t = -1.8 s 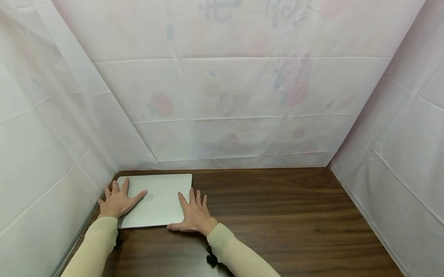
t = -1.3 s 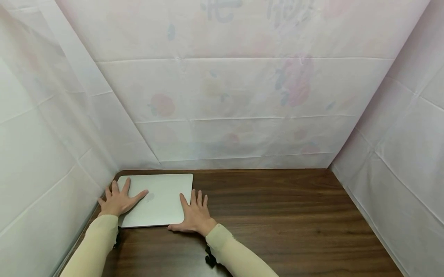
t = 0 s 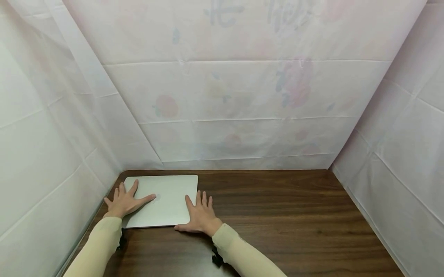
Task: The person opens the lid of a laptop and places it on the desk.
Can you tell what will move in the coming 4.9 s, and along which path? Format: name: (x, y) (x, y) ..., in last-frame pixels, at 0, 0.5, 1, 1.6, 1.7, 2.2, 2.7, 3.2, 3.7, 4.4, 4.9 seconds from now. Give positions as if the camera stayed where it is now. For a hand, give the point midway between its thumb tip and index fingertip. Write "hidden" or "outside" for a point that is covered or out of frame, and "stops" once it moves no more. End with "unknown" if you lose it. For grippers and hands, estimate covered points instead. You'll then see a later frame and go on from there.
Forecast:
silver laptop: (157, 200) (159, 201) (159, 201) (159, 202) (160, 202) (161, 202) (165, 203) (168, 203) (172, 204) (176, 204) (180, 205)
left hand: (136, 189) (139, 190) (136, 192) (133, 194) (134, 194) (135, 195) (139, 196) (143, 197) (146, 198) (151, 199) (154, 199)

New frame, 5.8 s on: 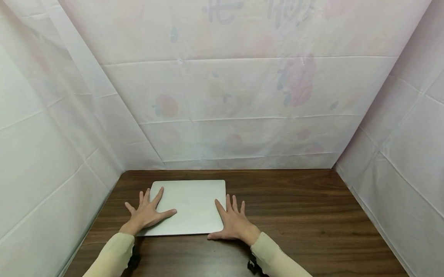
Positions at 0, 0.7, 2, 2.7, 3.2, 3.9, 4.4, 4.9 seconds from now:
silver laptop: (187, 206) (188, 206) hidden (196, 207) (201, 207) (208, 207) (212, 207) (216, 206)

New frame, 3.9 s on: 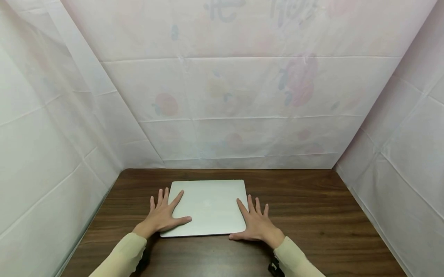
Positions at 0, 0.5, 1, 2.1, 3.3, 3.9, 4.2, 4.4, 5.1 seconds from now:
silver laptop: (207, 206) (212, 207) (216, 206) hidden (229, 207) (231, 207) stops
left hand: (179, 205) (183, 205) (188, 205) unknown

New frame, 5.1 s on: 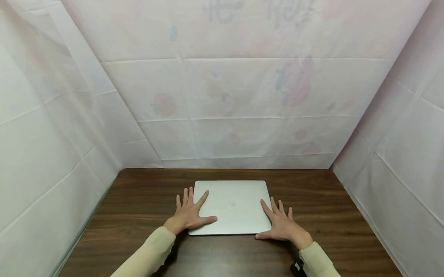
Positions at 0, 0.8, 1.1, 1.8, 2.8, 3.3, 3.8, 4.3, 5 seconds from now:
left hand: (205, 205) (203, 207) (198, 208) (188, 213) (190, 220) stops

